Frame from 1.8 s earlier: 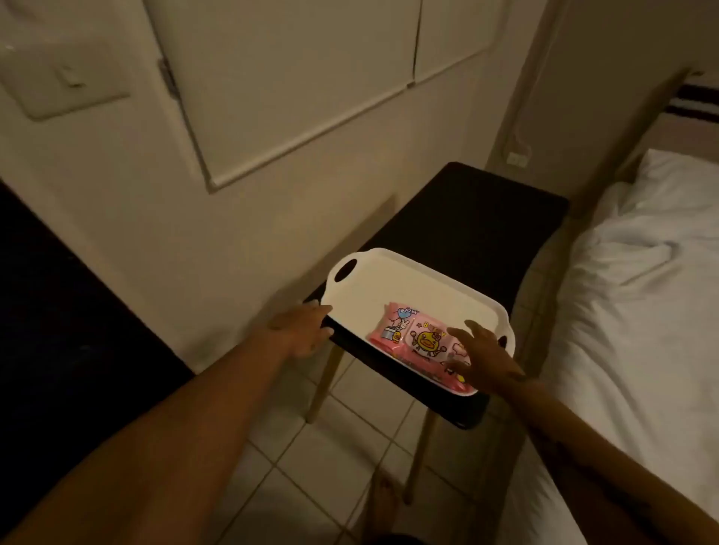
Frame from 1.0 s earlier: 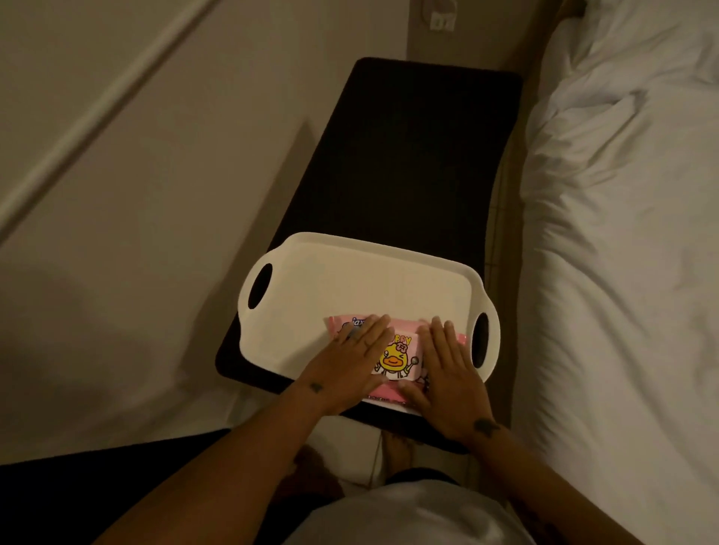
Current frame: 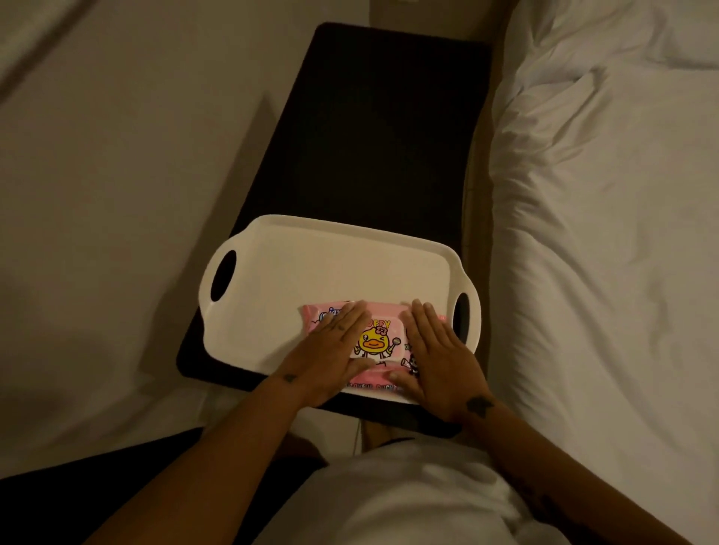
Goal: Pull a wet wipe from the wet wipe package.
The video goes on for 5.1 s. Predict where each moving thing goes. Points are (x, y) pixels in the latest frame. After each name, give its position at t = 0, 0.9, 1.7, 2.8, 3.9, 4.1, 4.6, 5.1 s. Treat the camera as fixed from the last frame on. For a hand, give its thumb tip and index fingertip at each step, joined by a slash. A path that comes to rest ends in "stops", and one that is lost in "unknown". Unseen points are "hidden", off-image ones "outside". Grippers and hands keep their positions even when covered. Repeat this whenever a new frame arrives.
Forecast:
white wet wipe: hidden hidden hidden (366, 341) (394, 337) (410, 318) (378, 328) (341, 357)
left hand: (382, 358)/(368, 301) (333, 311)/(358, 260) (377, 349)/(384, 321) (352, 349)/(349, 312) (376, 384)/(340, 316) (367, 374)/(330, 311) (354, 355)/(354, 331) (320, 341)/(322, 334)
right hand: (384, 361)/(409, 313) (384, 366)/(408, 311) (386, 367)/(397, 319) (370, 336)/(375, 320) (420, 336)/(415, 332) (441, 327)/(438, 328) (410, 331)/(411, 329) (378, 297)/(380, 270)

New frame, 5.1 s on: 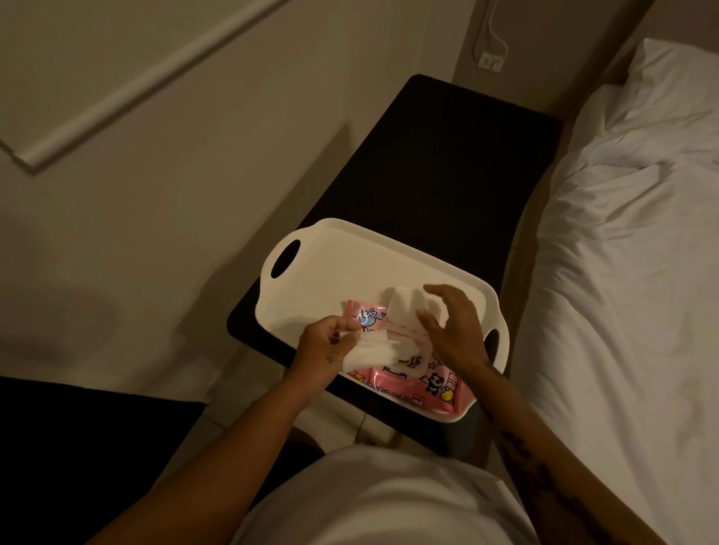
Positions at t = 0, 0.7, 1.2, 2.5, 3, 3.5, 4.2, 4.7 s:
white wet wipe: (374, 351) (334, 345) (345, 349) (362, 362) (372, 343) (375, 350) (378, 351) (384, 310)
left hand: (358, 332)/(364, 325) (324, 339)/(318, 338) (330, 344)/(330, 333) (362, 343)/(358, 327) (338, 336)/(337, 328) (362, 346)/(356, 324) (361, 322)/(356, 323) (359, 296)/(359, 305)
right hand: (419, 308)/(425, 286) (384, 378)/(381, 361) (386, 379)/(380, 363) (382, 348)/(383, 346) (424, 373)/(419, 371) (389, 362)/(395, 336) (394, 330)/(395, 329) (416, 285)/(410, 296)

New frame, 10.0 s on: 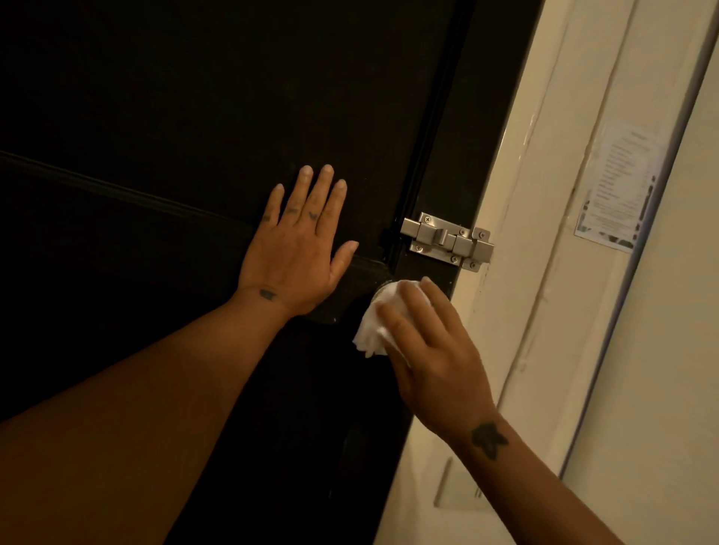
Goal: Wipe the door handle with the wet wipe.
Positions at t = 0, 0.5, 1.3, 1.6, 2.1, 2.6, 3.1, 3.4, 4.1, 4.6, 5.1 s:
white wet wipe: (384, 318) (392, 319) (385, 318) (391, 313) (411, 311) (437, 340) (437, 326) (425, 299) (425, 341) (430, 342) (419, 340)
right hand: (380, 325)/(383, 296) (382, 350)/(376, 315) (392, 315)/(383, 290) (397, 309)/(395, 283) (417, 296)/(410, 271) (444, 313)/(432, 294) (432, 325)/(423, 288) (420, 312)/(422, 273) (403, 359)/(411, 333) (432, 358)/(428, 337) (384, 362)/(395, 338)

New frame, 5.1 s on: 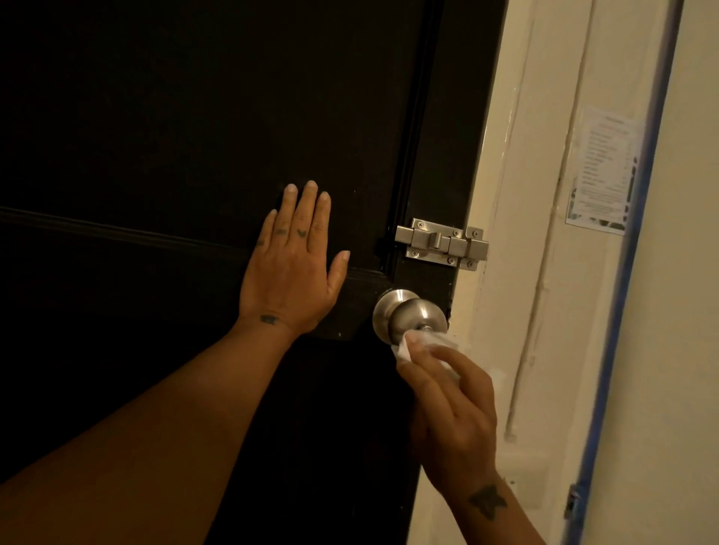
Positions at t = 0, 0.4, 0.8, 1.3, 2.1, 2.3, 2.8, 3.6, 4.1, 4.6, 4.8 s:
white wet wipe: (426, 347) (409, 342) (416, 319) (399, 313) (412, 310) (445, 338) (446, 347) (448, 310) (422, 321) (421, 311) (412, 301)
right hand: (394, 373)/(402, 347) (403, 352)/(404, 330) (393, 347)/(396, 318) (407, 315)/(396, 295) (431, 306)/(414, 285) (456, 330)/(440, 311) (453, 330)/(436, 313) (469, 284)/(475, 269) (414, 330)/(438, 306) (401, 337)/(407, 303) (395, 313)/(399, 295)

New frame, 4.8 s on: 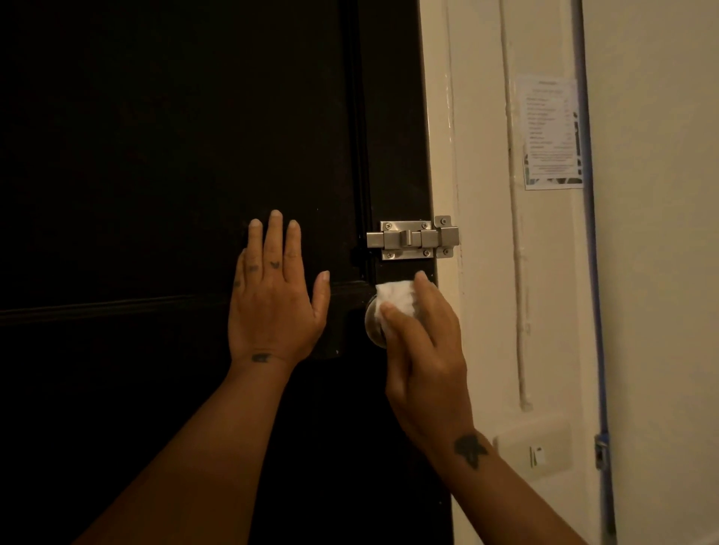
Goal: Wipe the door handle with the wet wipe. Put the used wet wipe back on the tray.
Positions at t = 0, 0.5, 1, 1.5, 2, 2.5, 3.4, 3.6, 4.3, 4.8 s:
white wet wipe: (397, 303) (429, 314) (437, 328) (436, 339) (420, 346) (417, 362) (437, 326) (412, 356) (455, 468) outside
left hand: (322, 271)/(284, 225) (320, 270)/(281, 227) (322, 269)/(284, 228) (321, 271)/(294, 237) (322, 271)/(292, 228) (321, 270)/(282, 227) (323, 270)/(283, 227) (322, 269)/(283, 223) (403, 527)/(388, 442) outside
right hand: (383, 320)/(383, 301) (429, 306)/(426, 301) (440, 320)/(435, 310) (442, 329)/(436, 301) (427, 343)/(424, 331) (399, 369)/(409, 353) (435, 319)/(436, 313) (413, 353)/(414, 355) (477, 432)/(483, 441) outside

